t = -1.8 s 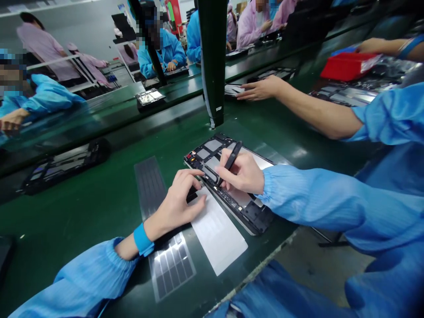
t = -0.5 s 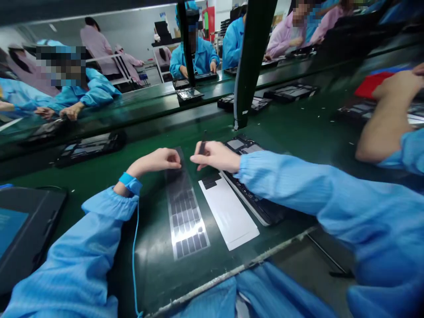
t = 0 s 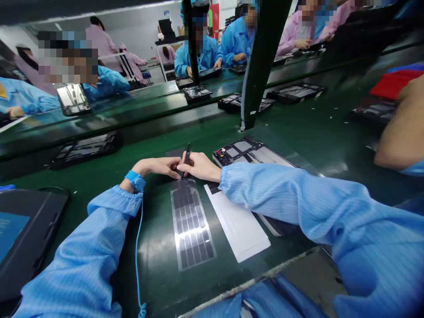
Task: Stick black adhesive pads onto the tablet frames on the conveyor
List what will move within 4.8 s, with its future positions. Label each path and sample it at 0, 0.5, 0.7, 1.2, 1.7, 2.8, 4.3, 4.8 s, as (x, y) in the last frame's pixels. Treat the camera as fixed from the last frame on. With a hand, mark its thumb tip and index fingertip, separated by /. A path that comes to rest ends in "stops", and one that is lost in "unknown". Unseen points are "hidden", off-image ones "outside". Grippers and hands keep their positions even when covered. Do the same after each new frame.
black tweezers: (186, 160) (205, 119) (244, 148) (237, 149) (236, 149) (241, 146) (257, 143) (219, 110)
black tablet frame: (258, 181) (258, 181) (258, 181) (258, 181) (258, 181) (258, 181) (127, 137) (110, 145)
black tablet frame: (245, 104) (245, 104) (245, 104) (245, 104) (245, 104) (245, 104) (245, 104) (199, 117)
right hand: (179, 167)/(182, 168) (190, 137)/(199, 142) (228, 151)/(240, 157) (229, 158)/(236, 165) (229, 158)/(234, 164) (231, 154)/(236, 159) (251, 137)/(256, 145) (214, 116)/(215, 115)

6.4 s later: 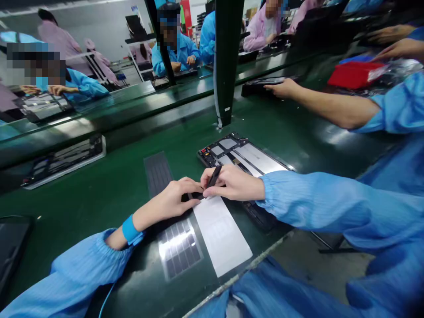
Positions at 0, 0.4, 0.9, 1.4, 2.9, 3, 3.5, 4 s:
black tweezers: (213, 180) (213, 179) (245, 158) (243, 162) (163, 161) (162, 160) (162, 161) (207, 137)
left hand: (201, 201)/(209, 195) (201, 201)/(209, 195) (209, 191)/(210, 188) (215, 198)/(215, 196) (159, 180)/(159, 176) (159, 181)/(159, 176) (159, 180)/(159, 176) (174, 165)/(171, 166)
right hand: (202, 195)/(204, 192) (203, 192)/(207, 190) (229, 162)/(239, 166) (226, 170)/(238, 173) (154, 168)/(158, 169) (154, 168)/(158, 169) (154, 167)/(160, 168) (194, 151)/(207, 153)

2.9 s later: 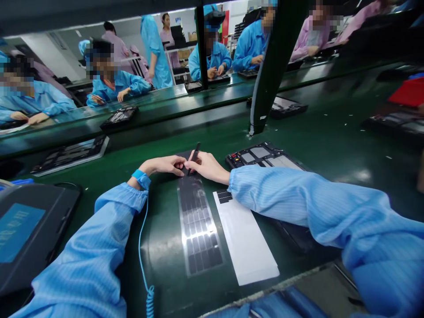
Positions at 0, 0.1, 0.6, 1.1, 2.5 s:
black tweezers: (193, 158) (193, 158) (193, 158) (250, 142) (251, 152)
left hand: (187, 176)/(186, 172) (186, 176)/(186, 172) (186, 176)/(186, 172) (204, 164)/(200, 164) (238, 203)/(246, 209)
right hand: (185, 164)/(187, 165) (185, 164)/(188, 165) (185, 162)/(189, 164) (234, 154)/(245, 158) (244, 159)/(247, 164)

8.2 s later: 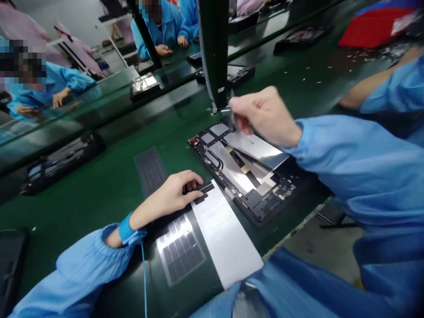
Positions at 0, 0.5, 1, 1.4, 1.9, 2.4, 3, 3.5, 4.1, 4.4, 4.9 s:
black tweezers: (233, 106) (158, 143) (149, 140) (176, 149) (179, 151) (203, 184) (206, 179) (224, 150) (226, 158) (211, 135) (149, 158)
left hand: (205, 193)/(204, 188) (205, 194)/(204, 188) (206, 194)/(203, 187) (205, 194)/(203, 187) (203, 194)/(201, 188) (203, 194)/(199, 190) (203, 193)/(200, 189) (205, 183)/(202, 176) (203, 186)/(205, 181) (206, 192)/(214, 194) (156, 181)/(154, 179)
right hand: (238, 107)/(238, 133) (198, 161)/(205, 163) (159, 141)/(163, 140) (180, 143)/(180, 139) (176, 163)/(185, 156) (206, 197)/(206, 190) (203, 192)/(206, 187) (215, 157)/(227, 160) (217, 165)/(227, 170) (204, 136)/(216, 141) (150, 165)/(155, 165)

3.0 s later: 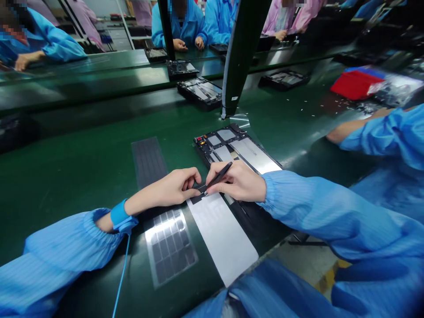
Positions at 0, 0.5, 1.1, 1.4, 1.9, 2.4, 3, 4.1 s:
black tweezers: (218, 178) (246, 154) (244, 161) (248, 136) (156, 146) (161, 147) (228, 143) (233, 133)
left hand: (202, 193)/(199, 188) (207, 182)/(205, 175) (204, 185)/(208, 181) (207, 191)/(214, 195) (154, 171)/(151, 169) (156, 170)/(151, 168) (209, 186)/(208, 181) (207, 196)/(215, 202)
right hand: (206, 191)/(209, 187) (226, 159)/(236, 164) (225, 167)/(233, 174) (225, 136)/(234, 143) (151, 153)/(156, 154) (151, 150)/(157, 152) (210, 150)/(221, 157) (213, 141)/(218, 147)

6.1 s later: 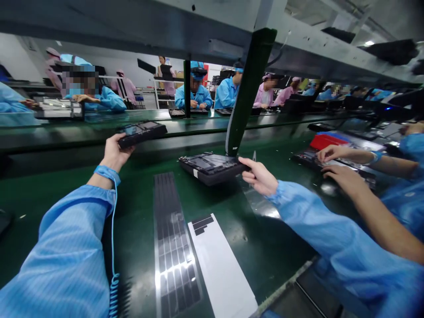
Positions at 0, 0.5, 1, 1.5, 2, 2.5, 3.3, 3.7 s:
black tweezers: (254, 161) (213, 128) (240, 146) (291, 181) (226, 208) (241, 197) (255, 199) (253, 207)
black tablet frame: (212, 167) (170, 155) stops
black tablet frame: (141, 133) (129, 119) (218, 153) (251, 213) stops
left hand: (124, 133)/(126, 134) (116, 124)/(113, 127) (191, 159)/(193, 172) (211, 221)/(213, 217) (209, 221)/(211, 221) (211, 220)/(217, 218) (215, 222)/(222, 219) (214, 222)/(222, 220)
right hand: (239, 157)/(249, 164) (200, 123)/(198, 125) (234, 151)/(234, 156) (272, 181)/(269, 194) (217, 221)/(217, 217) (227, 208)/(233, 208) (238, 203)/(246, 210) (237, 209)/(244, 216)

